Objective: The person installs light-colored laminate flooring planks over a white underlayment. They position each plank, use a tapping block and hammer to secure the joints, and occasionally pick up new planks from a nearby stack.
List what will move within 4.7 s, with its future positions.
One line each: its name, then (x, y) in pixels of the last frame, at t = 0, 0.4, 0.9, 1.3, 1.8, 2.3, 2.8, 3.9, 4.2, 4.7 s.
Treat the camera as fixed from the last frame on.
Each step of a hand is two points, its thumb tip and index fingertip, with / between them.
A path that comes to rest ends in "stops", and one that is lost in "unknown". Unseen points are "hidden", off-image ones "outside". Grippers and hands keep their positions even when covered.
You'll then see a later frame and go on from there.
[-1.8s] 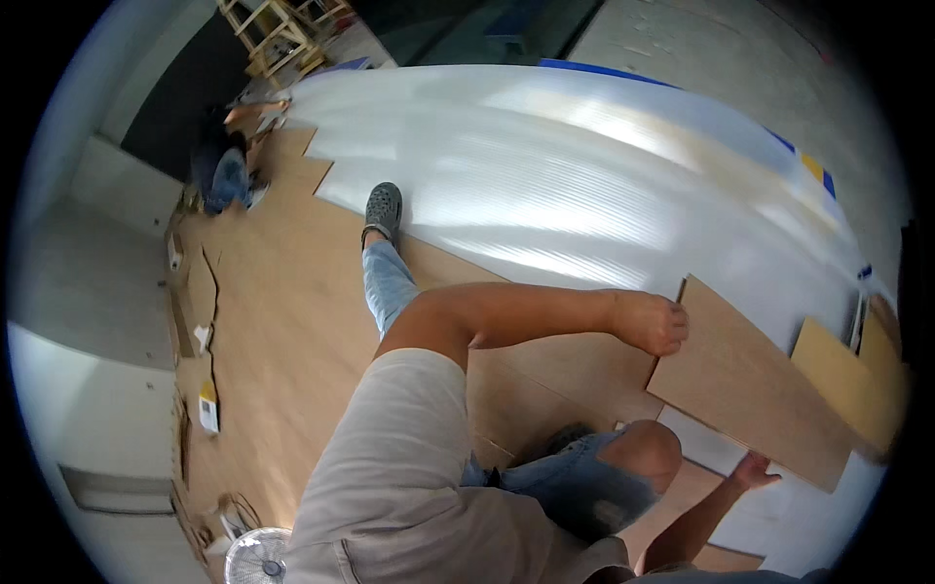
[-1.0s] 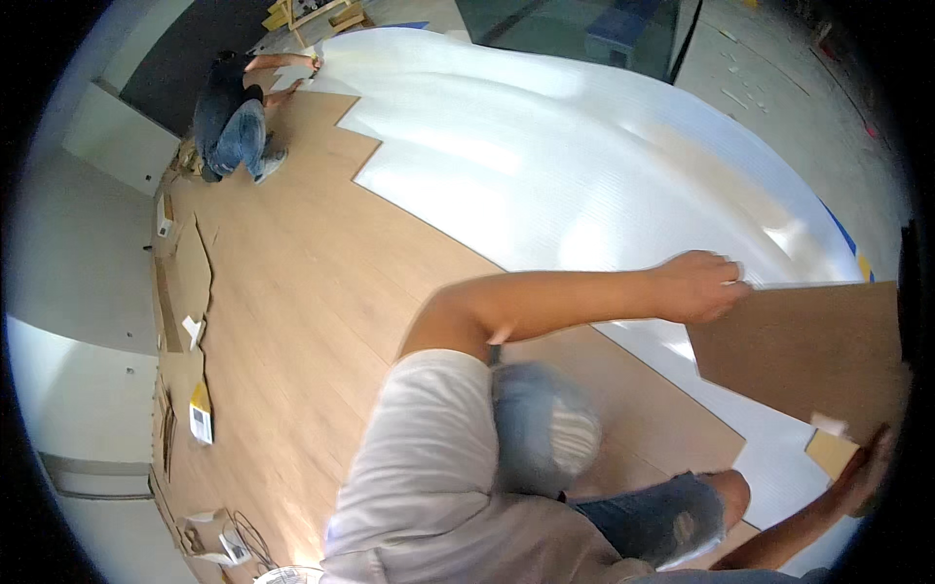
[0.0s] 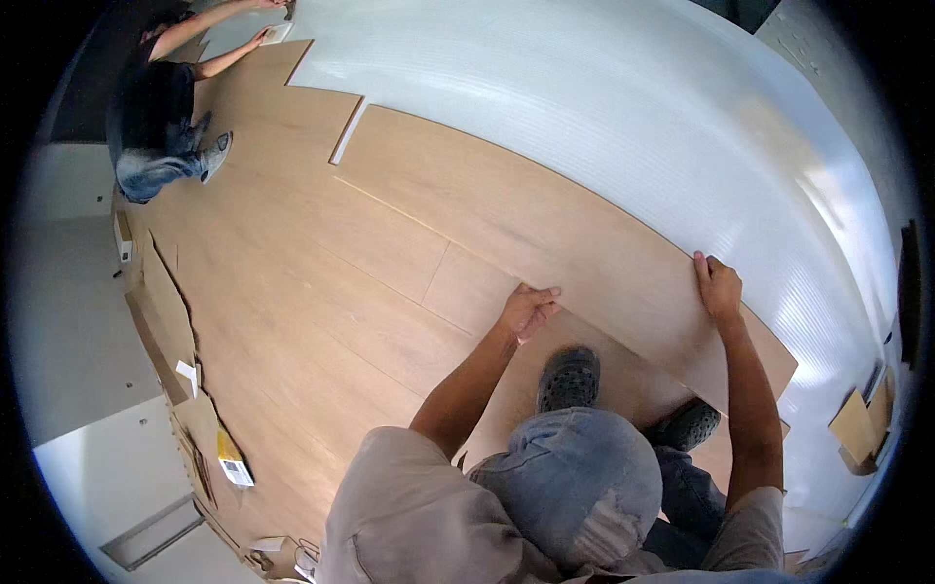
light oak laminate plank: (577, 241) (573, 222) (560, 242) (580, 248) (566, 257) (589, 271) (633, 275) (587, 248) stops
left hand: (556, 291)/(560, 293) (545, 255)/(538, 259) (540, 269)/(542, 289) (505, 152)/(480, 141) (486, 151)/(466, 145) (565, 184)/(542, 170) (665, 214)/(644, 208) (550, 141)/(534, 154) (550, 140)/(535, 154) (544, 149)/(533, 147)
right hand: (697, 253)/(706, 272) (685, 217)/(689, 244) (682, 225)/(687, 241) (667, 212)/(675, 233) (651, 209)/(654, 234) (721, 250)/(722, 256) (773, 284)/(768, 298) (717, 232)/(713, 258) (716, 233)/(712, 257) (706, 244)/(707, 254)

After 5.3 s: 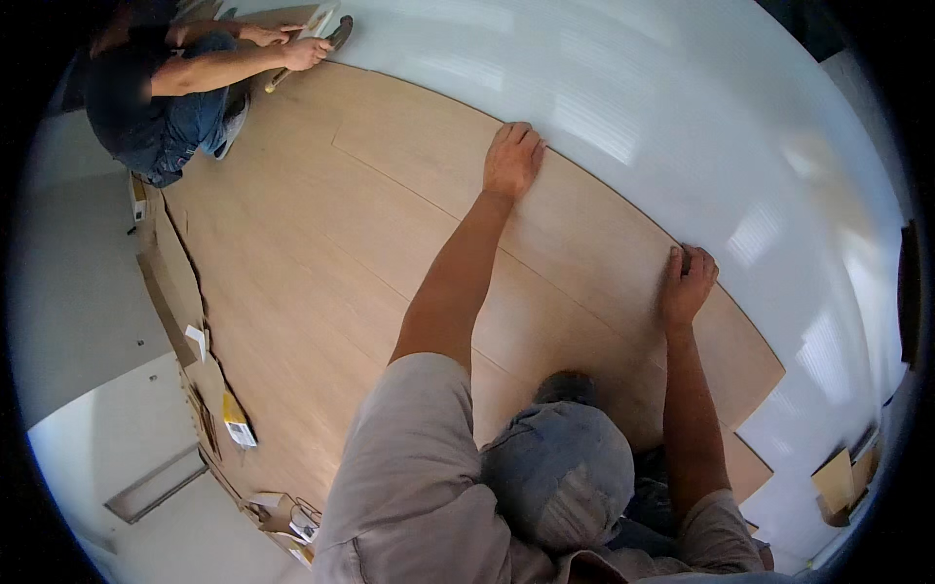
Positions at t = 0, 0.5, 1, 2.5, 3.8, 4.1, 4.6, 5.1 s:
light oak laminate plank: (570, 234) (575, 241) (592, 238) (589, 273) stops
white tapping block: (719, 511) (719, 511) (719, 511) (719, 511) (582, 191) (573, 184) (553, 180) (542, 180)
claw hammer with yellow handle: (740, 507) (740, 507) (740, 507) hidden (707, 321) (702, 284) (620, 146) (584, 154)
left hand: (544, 141)/(537, 138) (542, 153)/(538, 148) (557, 145)/(551, 135) (513, 281)/(504, 263) (529, 177)/(574, 141) (525, 172)/(566, 135) (530, 174)/(538, 114) (525, 177)/(534, 123)
right hand: (677, 249)/(686, 247) (678, 260)/(685, 254) (736, 316)/(738, 301) (700, 483)/(713, 483) (715, 325)/(729, 312) (736, 301)/(744, 293) (676, 155)/(679, 146) (672, 150)/(666, 138)

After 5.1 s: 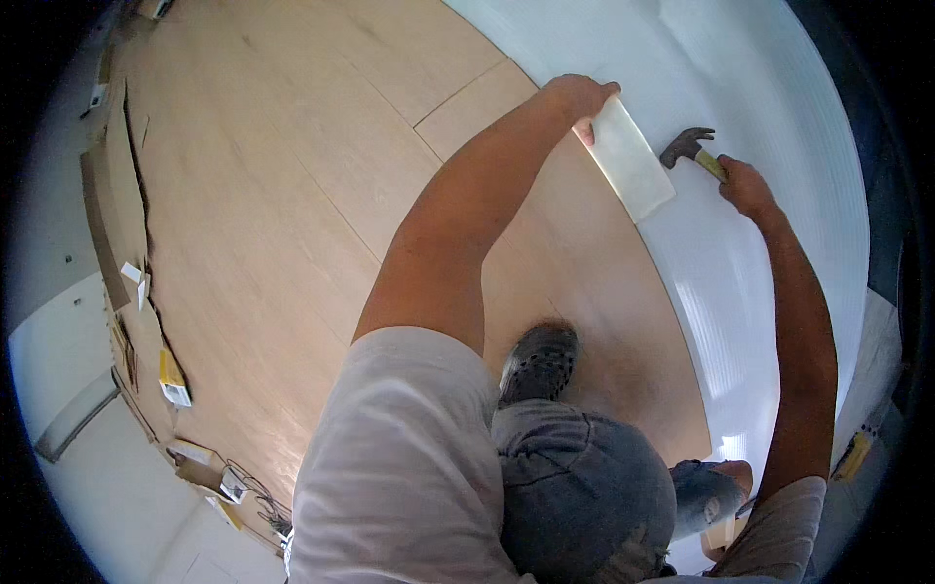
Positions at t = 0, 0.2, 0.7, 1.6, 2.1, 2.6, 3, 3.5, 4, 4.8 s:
white tapping block: (625, 156) (631, 154) (623, 152) (626, 176) (676, 268) (705, 332) (708, 330) (717, 374) (697, 429) (701, 428)
claw hammer with yellow handle: (713, 165) (716, 159) (714, 165) (731, 404) (630, 480) (612, 475) (607, 467) (614, 474) (614, 473) (675, 487)
left hand: (584, 141)/(611, 93) (584, 137)/(615, 86) (583, 140)/(612, 89) (596, 156)/(628, 121) (654, 259)/(690, 239) (683, 331)/(719, 305) (685, 328)/(721, 320) (706, 365)/(733, 368) (701, 423)/(692, 442) (653, 434)/(688, 436)
right hand: (727, 182)/(724, 168) (725, 179)/(723, 167) (717, 190)/(717, 178) (725, 416)/(730, 409) (629, 474)/(625, 481) (612, 472)/(608, 476) (604, 467)/(602, 471) (615, 470)/(613, 477) (615, 469)/(614, 475) (672, 476)/(666, 478)

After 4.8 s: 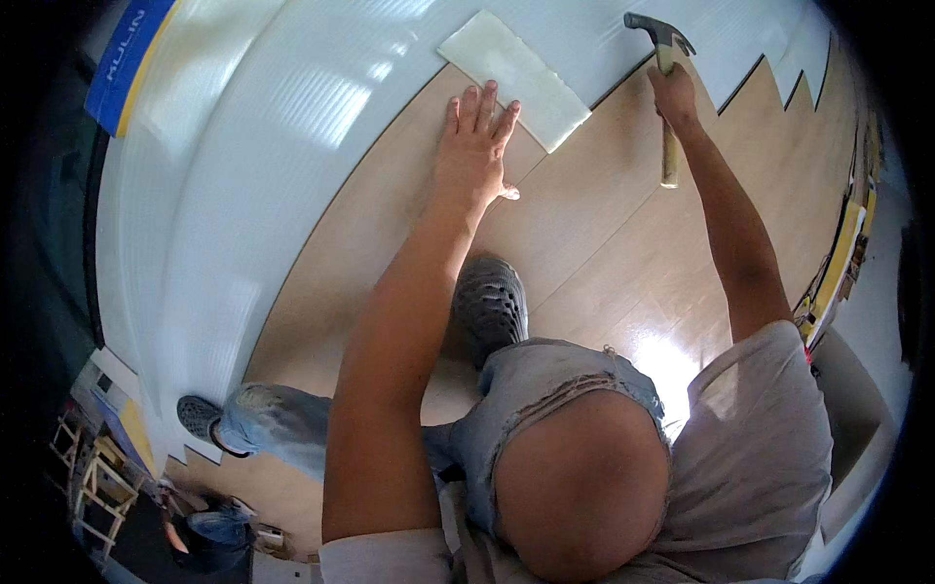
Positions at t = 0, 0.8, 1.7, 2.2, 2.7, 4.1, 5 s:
white tapping block: (514, 80) (514, 80) (514, 80) (500, 70) (511, 150) (512, 183) hidden
claw hammer with yellow handle: (666, 67) (604, 43) (591, 32) (560, 37) (555, 150) (516, 274) (516, 274)
left hand: (512, 190)/(518, 102) (509, 168)/(507, 92) (505, 161)/(503, 85) (508, 197)/(498, 146) (390, 186)/(375, 159) (243, 137)/(201, 94) outside
right hand: (640, 78)/(646, 84) (601, 64)/(600, 56) (584, 53)/(584, 42) (535, 44)/(545, 45) (540, 155)/(551, 133) (625, 28)/(644, 29) (595, 41)/(615, 33)

